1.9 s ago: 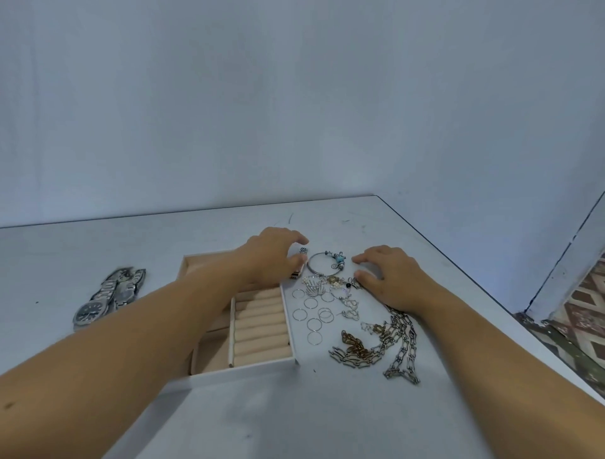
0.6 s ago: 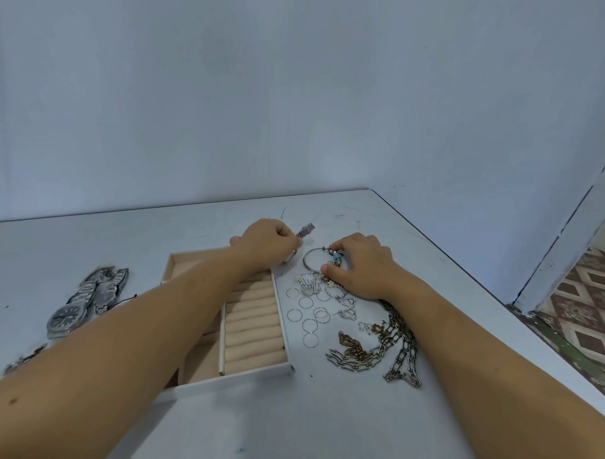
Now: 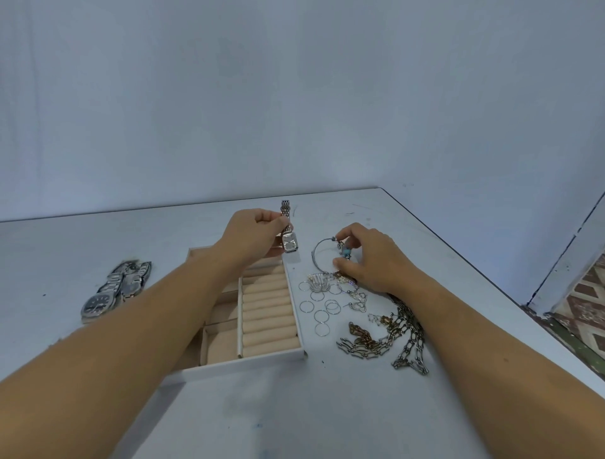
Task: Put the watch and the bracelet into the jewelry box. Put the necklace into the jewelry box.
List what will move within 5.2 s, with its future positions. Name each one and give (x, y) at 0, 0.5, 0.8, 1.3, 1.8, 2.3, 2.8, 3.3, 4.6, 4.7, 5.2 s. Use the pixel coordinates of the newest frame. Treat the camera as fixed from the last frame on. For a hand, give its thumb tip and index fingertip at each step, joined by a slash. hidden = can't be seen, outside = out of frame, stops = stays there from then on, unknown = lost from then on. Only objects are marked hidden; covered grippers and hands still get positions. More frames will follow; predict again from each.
square-faced silver watch: (288, 230) (221, 241) (181, 236) (170, 233) (190, 248) (202, 254) stops
silver bangle with turquoise charm: (330, 256) (315, 238) (256, 229) (225, 231) (228, 237) (228, 237) (230, 242) (230, 246) (231, 260) stops
left hand: (286, 219)/(287, 223) (222, 227)/(224, 230) (186, 223)/(187, 221) (175, 220)/(173, 219) (193, 237)/(190, 234) (205, 244)/(205, 241) (206, 249)/(201, 245) (191, 248)/(191, 241) (210, 243)/(206, 222) (223, 248)/(218, 223) (381, 335)/(373, 299)
right hand: (334, 259)/(336, 238) (322, 223)/(317, 222) (269, 218)/(259, 211) (235, 216)/(238, 217) (240, 220)/(241, 220) (240, 221)/(241, 219) (241, 225)/(243, 223) (238, 227)/(238, 224) (263, 242)/(264, 221) (290, 249)/(290, 227) (424, 310)/(412, 290)

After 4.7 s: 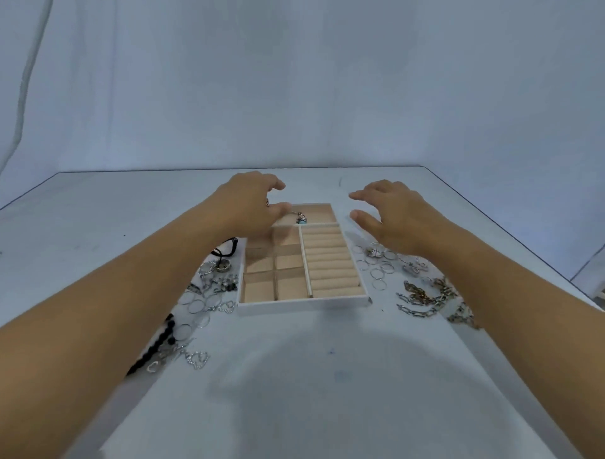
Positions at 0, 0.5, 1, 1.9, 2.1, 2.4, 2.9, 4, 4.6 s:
silver chain-link necklace: (441, 303) (441, 303) (441, 303) (440, 281) (446, 277) (434, 265) (407, 230) (331, 206) (291, 189)
left hand: (292, 203)/(284, 182) (444, 289)/(435, 259) (475, 303)/(454, 291) (454, 299)/(440, 302) (460, 283)/(451, 288) (459, 249)/(458, 253) (412, 213)/(411, 212) (311, 196)/(314, 199) (265, 187)/(267, 190)
right hand: (354, 209)/(351, 190) (484, 272)/(468, 257) (488, 285)/(469, 267) (493, 287)/(471, 269) (485, 294)/(464, 266) (456, 291)/(449, 252) (412, 252)/(412, 259) (357, 217)/(356, 224) (320, 184)/(314, 190)

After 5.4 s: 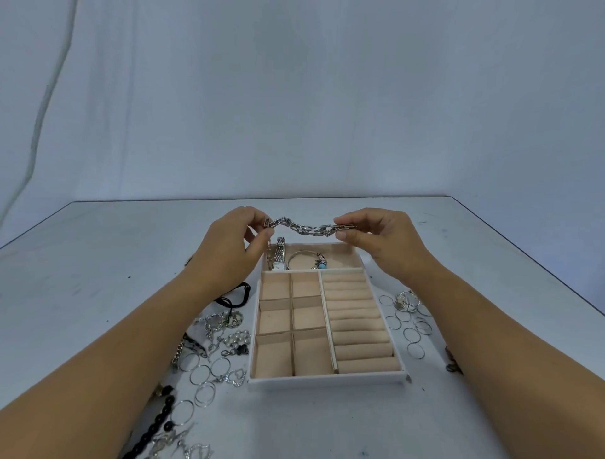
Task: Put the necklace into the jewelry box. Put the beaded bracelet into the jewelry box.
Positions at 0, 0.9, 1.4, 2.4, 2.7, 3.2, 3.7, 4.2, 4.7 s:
silver chain-link necklace: (306, 229) (310, 258) (310, 265) stops
brown beaded bracelet: (143, 360) (143, 360) (143, 360) (143, 360) (143, 360) (143, 360) (150, 362) (137, 342) (102, 318)
black beaded bracelet with gold charm: (151, 423) (151, 423) (151, 423) (151, 423) (151, 423) (151, 423) (151, 423) (151, 423) (129, 424)
left hand: (271, 229)/(272, 227) (278, 257)/(281, 253) (273, 257)/(285, 253) (261, 257)/(269, 251) (212, 276)/(224, 269) (141, 341)/(142, 347) (148, 338)/(143, 347) (122, 305)/(139, 308) (86, 292)/(104, 290)
right hand: (338, 236)/(335, 221) (335, 246)/(333, 236) (332, 255)/(328, 248) (301, 294)/(296, 270) (292, 316)/(298, 275) (292, 322)/(299, 284) (293, 323)/(299, 285) (285, 318)/(282, 292) (123, 399)/(152, 376)

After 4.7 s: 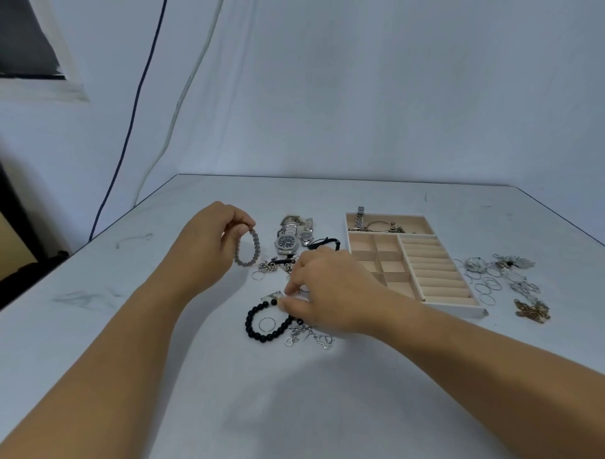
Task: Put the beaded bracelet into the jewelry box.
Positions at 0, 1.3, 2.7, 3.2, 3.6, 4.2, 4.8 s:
brown beaded bracelet: (247, 246) (367, 222) (367, 243) (367, 248) (361, 246) stops
black beaded bracelet with gold charm: (269, 319) (419, 226) (413, 227) (408, 231) (397, 222) (373, 240) (375, 240)
left hand: (241, 225)/(253, 225) (360, 201)/(372, 200) (395, 243)/(389, 233) (374, 239)/(366, 247) (365, 237)/(361, 234) (371, 240)/(365, 228) (377, 258)/(362, 228)
right hand: (275, 295)/(283, 289) (435, 206)/(433, 199) (427, 207)/(424, 200) (419, 208)/(415, 205) (411, 199)/(408, 195) (382, 241)/(380, 241) (385, 232)/(389, 252)

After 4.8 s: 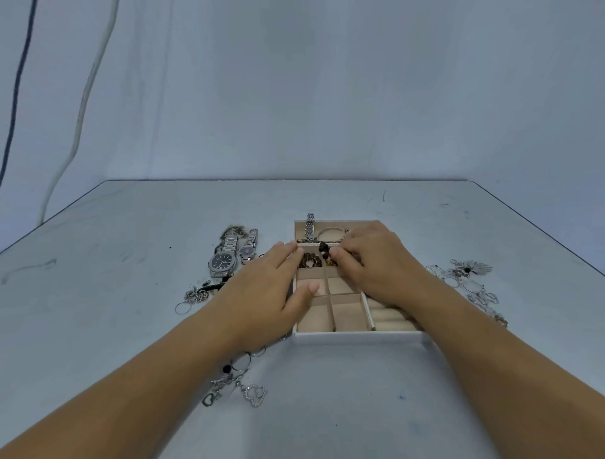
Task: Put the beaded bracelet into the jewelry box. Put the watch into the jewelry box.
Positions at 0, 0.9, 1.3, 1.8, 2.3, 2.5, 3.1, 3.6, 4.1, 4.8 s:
black beaded bracelet with gold charm: (325, 253) (336, 259) stops
large silver watch with dark dial: (223, 261) (223, 261) (223, 261) (224, 261) (224, 260) (225, 254) (314, 230) (332, 224) (330, 228) (329, 231)
small round-faced silver watch: (248, 249) (248, 249) (248, 249) (247, 251) (244, 243) (255, 212) (389, 238) (397, 238) (391, 239) (389, 240)
left hand: (316, 283)/(307, 241) (296, 258)/(285, 226) (217, 234)/(221, 227) (234, 235)/(236, 236) (233, 234)/(233, 238) (234, 223)/(234, 223) (318, 192)/(317, 185) (333, 193)/(335, 188) (334, 203)/(335, 203) (337, 228)/(326, 206)
right hand: (331, 246)/(339, 267) (338, 261)/(325, 250) (285, 239)/(277, 231) (244, 234)/(253, 222) (242, 229)/(244, 220) (257, 206)/(254, 199) (390, 214)/(384, 202) (397, 217)/(392, 205) (391, 219)/(387, 207) (391, 220)/(386, 209)

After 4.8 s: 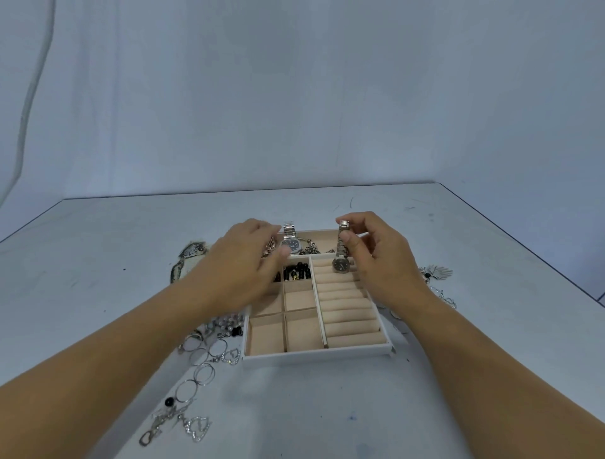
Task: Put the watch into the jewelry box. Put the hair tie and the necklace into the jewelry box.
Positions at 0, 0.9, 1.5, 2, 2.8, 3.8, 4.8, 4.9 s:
small round-faced silver watch: (341, 252) (315, 233) (315, 239) (320, 240) stops
black cord hair tie: (225, 282) (225, 282) (225, 282) (225, 282) (225, 282) (226, 282) (104, 311) (96, 311)
left hand: (289, 242)/(282, 219) (277, 318)/(273, 263) (279, 316)/(272, 261) (277, 316)/(272, 262) (281, 316)/(272, 263) (219, 271)/(226, 263) (96, 293)/(103, 294) (91, 295)/(96, 298)
right hand: (345, 231)/(338, 220) (312, 213)/(306, 210) (315, 225)/(316, 223) (303, 230)/(312, 228) (310, 231)/(309, 215) (284, 317)/(274, 284) (227, 322)/(226, 310) (200, 319)/(202, 304)

